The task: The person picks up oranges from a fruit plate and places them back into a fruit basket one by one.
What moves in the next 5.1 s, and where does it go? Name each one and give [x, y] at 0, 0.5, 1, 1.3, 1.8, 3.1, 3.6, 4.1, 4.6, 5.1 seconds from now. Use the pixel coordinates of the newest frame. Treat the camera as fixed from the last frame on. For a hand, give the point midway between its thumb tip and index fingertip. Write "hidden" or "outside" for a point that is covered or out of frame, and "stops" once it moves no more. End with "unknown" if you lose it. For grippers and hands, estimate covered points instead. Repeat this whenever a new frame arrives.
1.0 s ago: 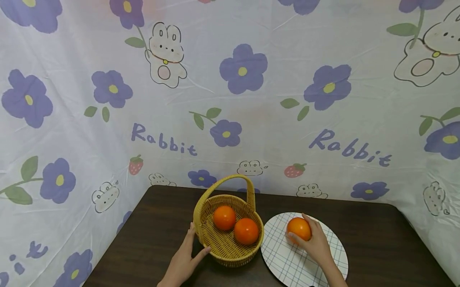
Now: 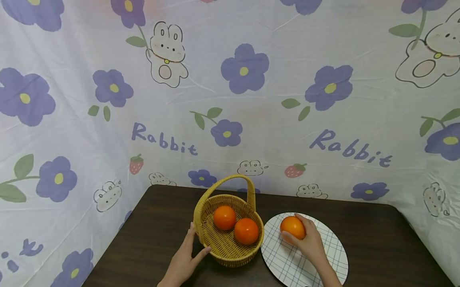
orange: [293, 229] [285, 223] [278, 222] [272, 222] [264, 222] [240, 231] [234, 234] [229, 238] [227, 241] [225, 240]
right hand: [287, 214] [279, 211] [272, 210] [267, 210] [259, 210] [236, 219] [231, 223] [226, 225] [224, 229] [222, 229]

